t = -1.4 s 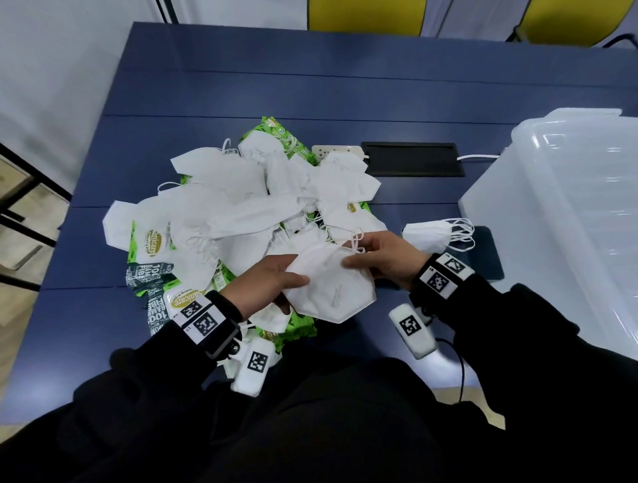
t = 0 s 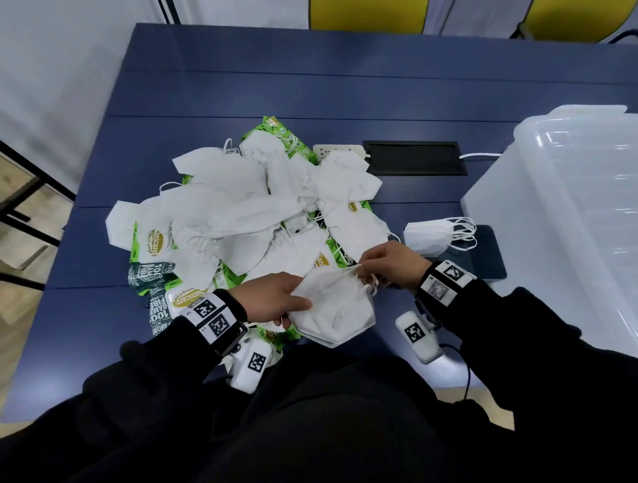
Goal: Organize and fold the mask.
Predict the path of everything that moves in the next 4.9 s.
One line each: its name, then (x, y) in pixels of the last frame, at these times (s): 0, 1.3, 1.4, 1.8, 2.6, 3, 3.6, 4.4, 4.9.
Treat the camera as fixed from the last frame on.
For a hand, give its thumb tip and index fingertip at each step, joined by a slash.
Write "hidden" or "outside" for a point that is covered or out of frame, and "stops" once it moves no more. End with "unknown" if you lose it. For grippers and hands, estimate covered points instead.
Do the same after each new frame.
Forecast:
small bunch of white folded masks: (333, 307) (330, 308) (329, 309) (328, 312) (333, 313) (330, 313) (330, 318) (326, 289) (321, 247)
left hand: (310, 303)/(310, 306) (309, 305)/(307, 305) (307, 306)/(306, 306) (307, 310)/(305, 309) (312, 310)/(306, 310) (308, 311)/(305, 310) (309, 318)/(304, 319) (301, 293)/(297, 292) (296, 253)/(292, 246)
right hand: (361, 271)/(362, 279) (361, 290)/(367, 288) (365, 301)/(368, 290) (363, 285)/(365, 274) (355, 299)/(359, 293) (355, 286)/(356, 289) (348, 270)/(343, 260) (351, 247)/(354, 249) (335, 280)/(338, 246)

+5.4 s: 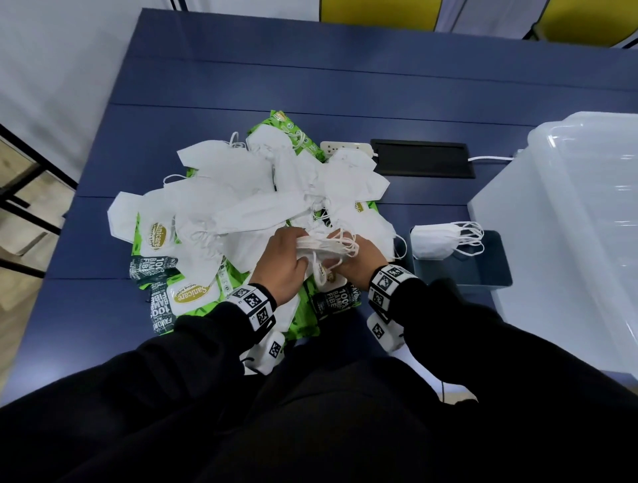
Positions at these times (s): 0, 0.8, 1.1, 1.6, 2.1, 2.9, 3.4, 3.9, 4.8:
small bunch of white folded masks: (323, 248) (337, 290) (352, 296) (349, 290) (379, 274) (448, 252) (438, 251) (439, 247) hidden
stack of white folded masks: (437, 241) (437, 241) (437, 241) (437, 241) (437, 241) (451, 234) (444, 234) (446, 236) (429, 262)
dark teal tray: (465, 264) (465, 264) (465, 264) (465, 264) (465, 264) (465, 264) (465, 264) (461, 269) (427, 296)
left hand: (300, 260)/(303, 239) (311, 283)/(307, 277) (328, 294)/(335, 273) (340, 275)/(334, 265) (358, 285)/(363, 276) (427, 247)/(432, 241) (416, 245)/(421, 235) (417, 246)/(427, 228) (408, 271)/(415, 249)
right hand: (323, 266)/(324, 254) (355, 240)/(365, 245) (341, 250)/(363, 253) (378, 236)/(377, 237) (391, 268)/(392, 267) (463, 260)/(466, 256) (459, 251)/(479, 241) (459, 249)/(469, 241) (435, 281)/(431, 272)

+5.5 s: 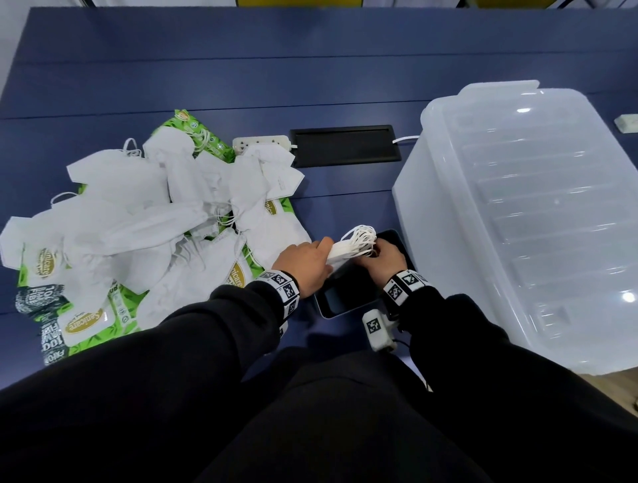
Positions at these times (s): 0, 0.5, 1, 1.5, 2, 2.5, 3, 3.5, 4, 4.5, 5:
stack of white folded masks: (346, 250) (346, 257) (346, 258) (346, 260) (347, 262) (335, 266) (316, 271) stops
white folded mask: hidden hidden hidden hidden hidden hidden hidden hidden (202, 310) (192, 315) (192, 322)
long white fish-shaped mask: hidden hidden hidden hidden hidden hidden (214, 266) (214, 266) (212, 284) (192, 327) (192, 327)
left hand: (331, 263)/(326, 247) (325, 265)/(324, 252) (328, 266)/(325, 253) (327, 268)/(325, 255) (336, 275)/(336, 246) (309, 267)/(302, 233) (193, 272)/(195, 266) (170, 292)/(169, 279) (193, 315)/(197, 286) (155, 283)/(140, 255) (170, 304)/(159, 282)
right hand: (353, 257)/(358, 249) (363, 232)/(377, 225) (360, 236)/(361, 235) (367, 241)/(364, 243) (382, 216)/(379, 220) (358, 211)/(357, 215) (304, 238)/(305, 229) (282, 235)/(279, 237) (208, 249)/(205, 232) (213, 273)/(213, 257) (233, 222)/(236, 218)

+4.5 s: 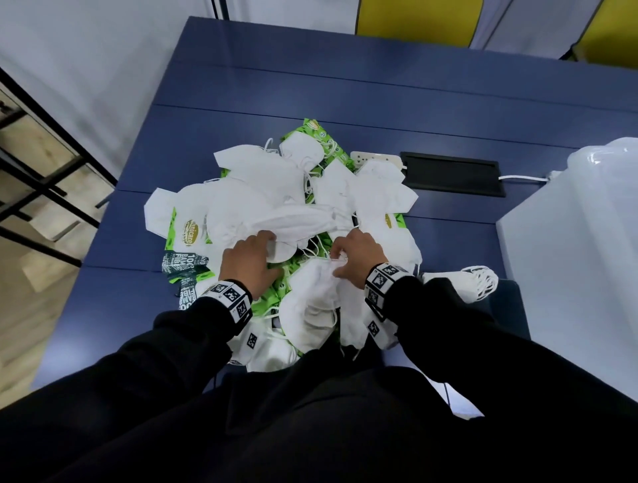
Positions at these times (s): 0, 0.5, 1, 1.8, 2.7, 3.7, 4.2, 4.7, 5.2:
white folded mask: (337, 239) (357, 234) (361, 255) (350, 267) (340, 263) (365, 314) (374, 313) stops
white folded mask: (308, 306) (307, 312) (295, 248) (335, 263) (330, 266) hidden hidden hidden hidden
white folded mask: (271, 352) (271, 352) (271, 352) (271, 352) (271, 352) (286, 373) (303, 356) (329, 323) (320, 316)
left hand: (282, 270)/(272, 242) (306, 291)/(296, 269) (292, 242)/(283, 250) (333, 246)/(336, 208) (320, 261)/(329, 243) (275, 398)/(286, 346) (291, 348)/(300, 329) (295, 289)/(308, 274) (301, 303)/(304, 287)
right hand: (333, 271)/(334, 256) (378, 227)/(380, 224) (381, 260)/(379, 255) (359, 266)/(353, 251) (358, 257)/(350, 246) (375, 316)/(373, 304) (387, 316)/(382, 302) (379, 322)/(374, 308) (380, 324)/(371, 298)

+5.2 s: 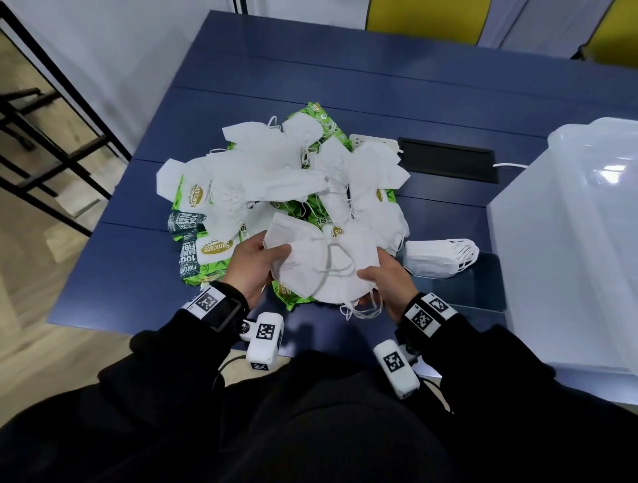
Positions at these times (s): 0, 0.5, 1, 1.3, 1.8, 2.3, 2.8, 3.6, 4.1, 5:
white folded mask: (353, 264) (345, 259) (345, 248) (335, 247) (322, 256) (313, 250) (323, 240) (333, 229) (339, 249) (462, 237)
white folded mask: (298, 253) (328, 260) (330, 250) (321, 241) (312, 249) hidden hidden hidden hidden hidden
left hand: (287, 252)/(290, 239) (329, 252)/(333, 232) (318, 245)/(324, 244) (320, 229)/(324, 217) (320, 245)/(328, 226) (304, 245)/(306, 227) (311, 236)/(316, 207) (319, 211)/(313, 204) (329, 267)/(335, 230) (435, 231)/(441, 223)
right hand: (357, 274)/(352, 253) (344, 258)/(336, 241) (353, 250)/(349, 235) (338, 254)/(330, 233) (323, 275)/(318, 237) (370, 249)/(371, 243) (359, 219)/(361, 213) (333, 242)/(351, 214) (339, 251)/(353, 218) (480, 252)/(493, 242)

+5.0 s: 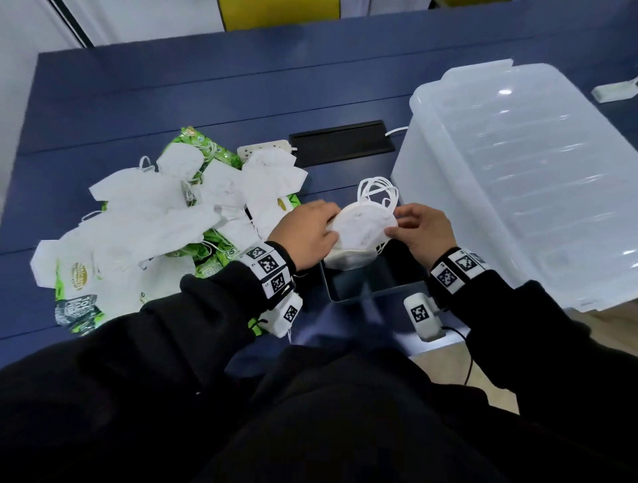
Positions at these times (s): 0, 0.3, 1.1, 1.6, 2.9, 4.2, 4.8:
stack of white folded masks: (352, 258) (367, 247) (356, 247) (352, 250) (359, 249) stops
white folded mask: (361, 227) (365, 257) hidden hidden hidden hidden hidden
white folded mask: hidden hidden (179, 349) (179, 349) (164, 360) (117, 304) (174, 265)
crumpled white mask: (109, 287) (109, 287) (109, 287) (109, 287) (109, 287) hidden (124, 280)
left hand: (332, 232)/(336, 221) (340, 252)/(347, 243) (342, 270)/(339, 225) (343, 270)/(333, 228) (153, 337)/(156, 334) (109, 312)/(105, 300) (85, 265)/(83, 261)
right hand: (384, 234)/(391, 221) (384, 259)/(389, 223) (363, 263)/(359, 228) (355, 267)/(356, 228) (258, 256)/(252, 245) (161, 293)/(166, 291) (202, 244)/(198, 249)

